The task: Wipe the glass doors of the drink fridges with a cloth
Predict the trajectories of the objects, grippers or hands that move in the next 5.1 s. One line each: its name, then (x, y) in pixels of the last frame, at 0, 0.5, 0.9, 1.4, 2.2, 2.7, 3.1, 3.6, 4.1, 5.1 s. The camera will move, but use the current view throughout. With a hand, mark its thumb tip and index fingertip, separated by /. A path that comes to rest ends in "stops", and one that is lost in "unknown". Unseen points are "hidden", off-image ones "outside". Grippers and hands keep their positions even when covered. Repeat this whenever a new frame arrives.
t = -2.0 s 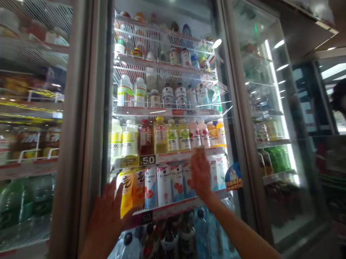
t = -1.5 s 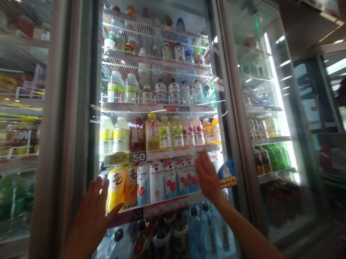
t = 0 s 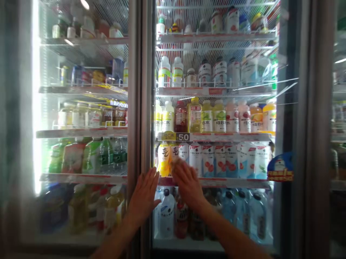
small beige cloth: (177, 165) (214, 177) (254, 157) (288, 198) (230, 179) (232, 161) (241, 154) (256, 138) (265, 127) (223, 123)
left hand: (159, 194)/(161, 175) (173, 195)/(168, 177) (204, 185)/(198, 163) (199, 180)/(200, 163) (196, 188)/(194, 171) (199, 191)/(193, 172) (193, 186)/(194, 172) (190, 169)/(185, 152) (186, 158)/(181, 140) (182, 151)/(175, 135)
right hand: (181, 192)/(172, 182) (218, 189)/(208, 180) (249, 184)/(243, 172) (279, 199)/(281, 187) (230, 193)/(224, 183) (238, 174)/(236, 163) (249, 165)/(244, 153) (244, 154)/(244, 141) (258, 139)/(256, 126) (214, 144)/(208, 133)

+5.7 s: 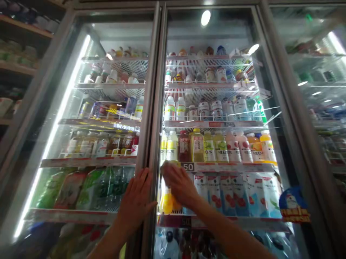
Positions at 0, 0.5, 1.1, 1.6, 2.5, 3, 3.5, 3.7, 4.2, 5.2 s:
small beige cloth: (168, 168) (182, 177) (207, 141) (264, 137) (225, 133) (269, 101) (222, 103) (238, 87) (170, 103) (248, 76)
left hand: (153, 195)/(151, 175) (163, 197)/(158, 175) (177, 172)/(170, 154) (185, 162)/(175, 143) unknown
right hand: (169, 183)/(162, 174) (183, 210)/(175, 197) (203, 167)/(196, 156) (253, 148)/(246, 136) (236, 143)/(228, 134) (251, 118)/(254, 104) (230, 109)/(225, 98) (229, 102)/(228, 88) (171, 109)/(166, 102) (243, 87)/(240, 77)

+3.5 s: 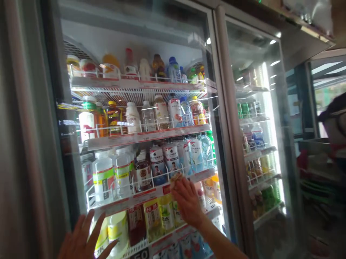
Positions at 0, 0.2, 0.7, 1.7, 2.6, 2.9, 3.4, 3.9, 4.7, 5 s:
small beige cloth: (178, 181) (195, 160) (96, 204) (205, 138) (172, 129) (153, 128) (182, 95) (168, 100) (141, 80) (97, 77)
left hand: (107, 237)/(101, 214) (110, 238)/(104, 216) (65, 255)/(62, 228) (111, 185)/(95, 163) (116, 161)/(100, 142) (110, 150)/(98, 128) (107, 145)/(92, 121) (112, 122)/(96, 104) (109, 122)/(101, 103) (68, 121)/(51, 100)
right hand: (188, 187)/(181, 177) (186, 182)/(184, 169) (98, 225)/(84, 214) (201, 152)/(197, 141) (179, 139)/(171, 130) (162, 139)/(152, 129) (169, 114)/(166, 100) (176, 110)/(169, 101) (139, 98)/(130, 89) (103, 99)/(89, 87)

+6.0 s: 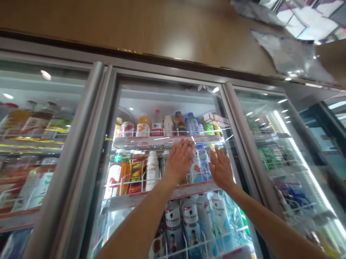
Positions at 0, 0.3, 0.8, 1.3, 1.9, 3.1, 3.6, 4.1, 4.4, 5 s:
small beige cloth: (188, 146) (170, 128) (230, 147) (206, 138) (150, 147) (158, 186) (214, 252) (207, 196) (237, 233) outside
left hand: (183, 153)/(184, 143) (179, 138)/(171, 127) (228, 151)/(227, 142) (218, 151)/(214, 141) (165, 162)/(161, 147) (162, 209)/(163, 190) (204, 250)/(210, 228) (218, 229)/(220, 209) (230, 244)/(233, 224) outside
right hand: (211, 162)/(210, 150) (222, 160)/(223, 148) (241, 160)/(245, 147) (239, 158)/(242, 145) (202, 164)/(203, 150) (196, 201)/(190, 186) (222, 213)/(215, 200) (240, 214)/(235, 200) (246, 213)/(241, 199) (257, 239)/(244, 226)

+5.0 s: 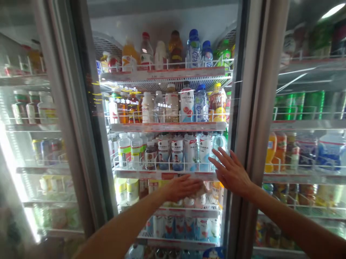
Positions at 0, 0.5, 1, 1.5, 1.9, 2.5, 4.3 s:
small beige cloth: (199, 191) (149, 159) (113, 151) (133, 159) (143, 133) (214, 130) hidden
left hand: (188, 187)/(199, 182) (143, 172)/(149, 164) (116, 165)/(115, 153) (130, 162)/(130, 149) (144, 142)/(142, 129) (210, 144)/(215, 131) unknown
right hand: (218, 167)/(208, 157) (173, 170)/(165, 162) (156, 172)/(149, 163) (161, 162)/(151, 152) (183, 154)/(174, 141) (229, 149)/(229, 133) (161, 134)/(162, 120)

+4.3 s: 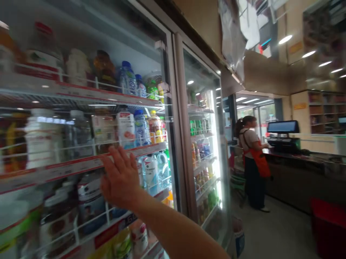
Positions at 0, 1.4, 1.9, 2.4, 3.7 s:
small beige cloth: hidden hidden hidden (259, 212) outside
glass fridge door with blue sticker: (103, 227) hidden hidden outside outside

